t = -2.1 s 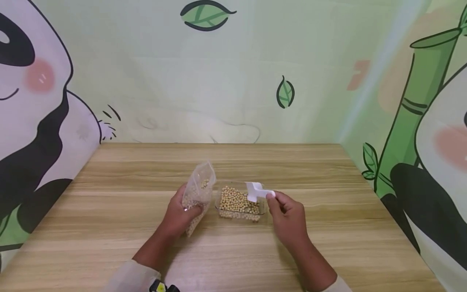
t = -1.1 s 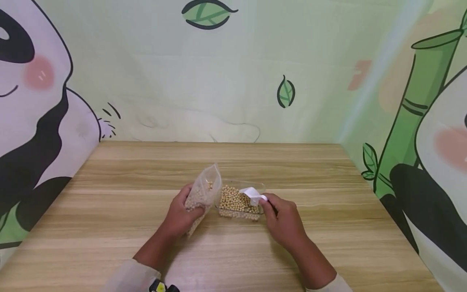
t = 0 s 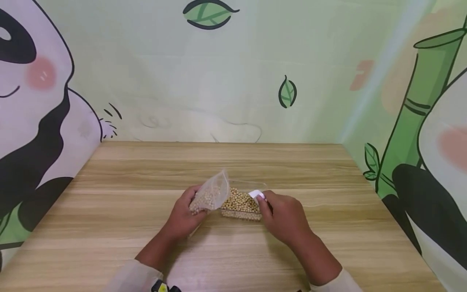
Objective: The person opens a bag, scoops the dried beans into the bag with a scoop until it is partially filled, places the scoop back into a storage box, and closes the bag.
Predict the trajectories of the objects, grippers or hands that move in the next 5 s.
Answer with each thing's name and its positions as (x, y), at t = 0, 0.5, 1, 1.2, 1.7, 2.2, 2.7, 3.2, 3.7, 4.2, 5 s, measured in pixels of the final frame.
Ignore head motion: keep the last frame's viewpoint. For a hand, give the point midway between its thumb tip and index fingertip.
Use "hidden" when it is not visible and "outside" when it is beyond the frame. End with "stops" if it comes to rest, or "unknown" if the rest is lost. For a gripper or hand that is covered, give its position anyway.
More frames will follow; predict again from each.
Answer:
white plastic scoop: (256, 195) (261, 195) (256, 199) (253, 199) (246, 200) (246, 202) (248, 198) (255, 191) (258, 186) (248, 185) (235, 193)
right hand: (258, 198) (274, 189) (270, 192) (267, 192) (260, 195) (261, 197) (265, 195) (276, 189) (279, 185) (271, 184) (252, 198)

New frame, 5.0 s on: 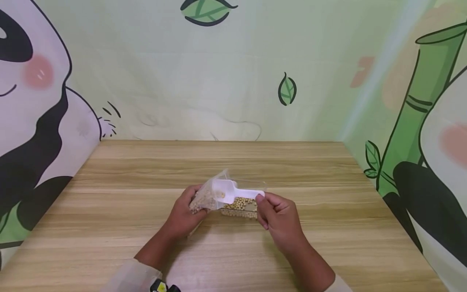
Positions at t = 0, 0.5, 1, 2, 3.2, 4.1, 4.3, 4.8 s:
white plastic scoop: (233, 192) (246, 187) (265, 180) (253, 194) (260, 199) (247, 201) stops
right hand: (251, 197) (268, 191) (281, 183) (251, 196) (273, 186) (261, 196) stops

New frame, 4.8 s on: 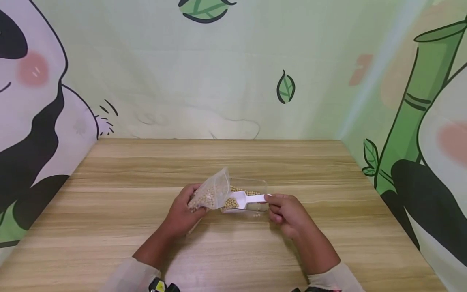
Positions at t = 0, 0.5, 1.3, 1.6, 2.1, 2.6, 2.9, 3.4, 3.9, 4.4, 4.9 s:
white plastic scoop: (243, 200) (245, 198) (250, 195) (254, 191) (260, 183) (252, 180) (250, 182) (241, 188) (231, 190) (234, 191) (247, 184)
right hand: (258, 195) (264, 192) (271, 191) (274, 186) (282, 181) (276, 181) (274, 182) (271, 189) (261, 197) (253, 196) (274, 188)

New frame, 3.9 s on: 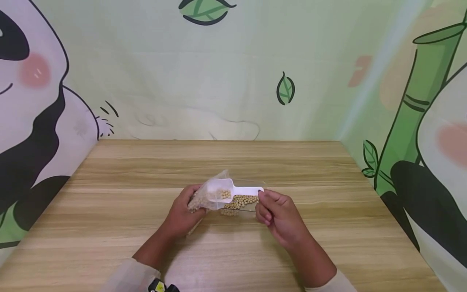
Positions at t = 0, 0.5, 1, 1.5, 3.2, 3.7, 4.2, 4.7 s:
clear zip bag of beans: (207, 195) (206, 196) (207, 195) (203, 193) (207, 210) (222, 234) (231, 237) (242, 229)
white plastic scoop: (231, 191) (234, 191) (247, 185) (258, 187) (256, 196) (259, 192) stops
left hand: (207, 194) (206, 193) (205, 193) (201, 189) (211, 205) unknown
right hand: (261, 198) (252, 197) (274, 189) (278, 183) (259, 186) (247, 201) (250, 204) (254, 201)

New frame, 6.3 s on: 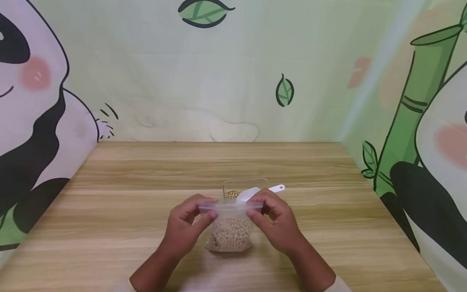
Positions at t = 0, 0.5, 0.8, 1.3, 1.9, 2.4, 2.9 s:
clear zip bag of beans: (231, 228) (230, 230) (231, 232) (231, 234) (231, 230) (222, 225) hidden
left hand: (215, 204) (216, 207) (223, 210) (227, 214) (231, 215) (218, 207) unknown
right hand: (245, 204) (242, 209) (238, 210) (235, 216) (236, 210) (246, 200) unknown

